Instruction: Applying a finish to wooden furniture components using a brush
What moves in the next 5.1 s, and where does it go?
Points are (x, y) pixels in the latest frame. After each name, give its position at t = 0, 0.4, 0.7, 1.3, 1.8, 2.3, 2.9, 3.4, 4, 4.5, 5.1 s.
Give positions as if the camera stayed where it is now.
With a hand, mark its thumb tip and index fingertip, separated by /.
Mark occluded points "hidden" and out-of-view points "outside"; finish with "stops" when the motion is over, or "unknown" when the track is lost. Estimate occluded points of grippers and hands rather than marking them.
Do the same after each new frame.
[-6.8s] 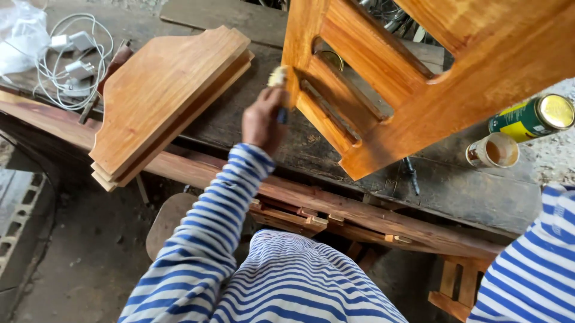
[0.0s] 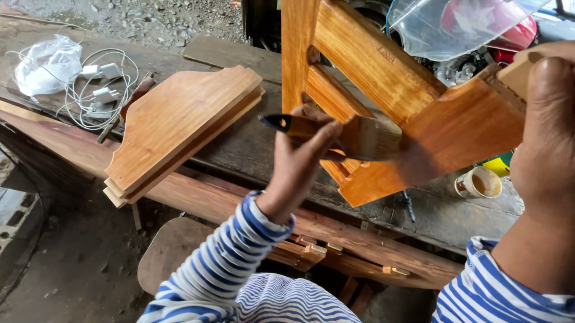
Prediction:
yellow-handled paintbrush: (337, 135) (279, 61) (356, 132) (303, 77) (304, 86) (350, 128) (406, 12) outside outside outside (414, 2)
slatted wooden furniture panel: (382, 94) (380, 99) (382, 98) (386, 104) (391, 97) (400, 88) (413, 102) (405, 94) (407, 99) (411, 106) (425, 97)
left hand: (336, 126)/(327, 124) (288, 55)/(281, 54) (332, 116)/(336, 122) (311, 72)/(304, 78) (319, 87)/(315, 90) (351, 116)/(339, 118) outside outside outside outside outside
right hand: (557, 65)/(527, 62) (560, 69)/(528, 63) (549, 76)/(533, 55) (551, 79)/(529, 67) (560, 75)/(541, 61) outside/(547, 52) (573, 76)/(540, 59) (570, 87)/(531, 70) (574, 78)/(538, 68) outside/(552, 55) outside/(570, 41)

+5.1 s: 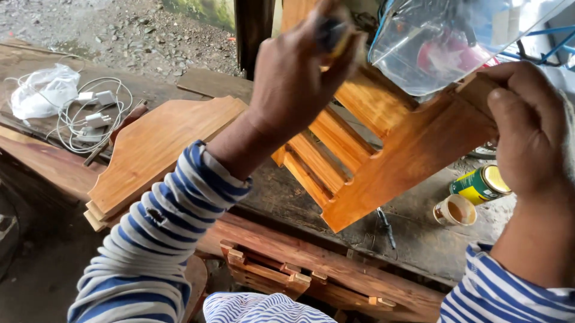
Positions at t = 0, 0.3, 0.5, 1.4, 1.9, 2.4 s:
yellow-handled paintbrush: (340, 49) (289, 111) (362, 158) (392, 197) (438, 147) (365, 214)
slatted wooden furniture panel: (373, 126) (368, 113) (373, 109) (375, 110) (374, 107) (383, 108)
left hand: (358, 38)/(338, 36) (298, 108)/(295, 110) (357, 180)/(369, 175) (401, 215)/(408, 198) (441, 180)/(454, 157) (366, 228)/(360, 230)
right hand: (497, 94)/(479, 82) (512, 83)/(494, 77) (527, 70)/(504, 69) (542, 66)/(506, 64) (531, 54)/(510, 63) (536, 61)/(518, 59)

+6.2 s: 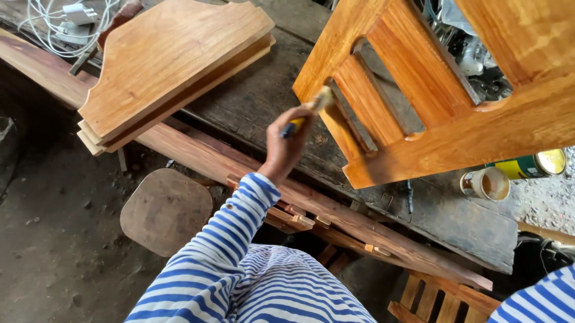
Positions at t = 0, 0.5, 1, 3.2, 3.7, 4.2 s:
yellow-handled paintbrush: (307, 111) (245, 127) (218, 135) (225, 123) (256, 157) (378, 204)
left hand: (313, 121)/(313, 116) (248, 123)/(247, 122) (212, 137)/(216, 131) (212, 106)/(226, 107) (234, 143)/(245, 150) (363, 189)/(359, 190)

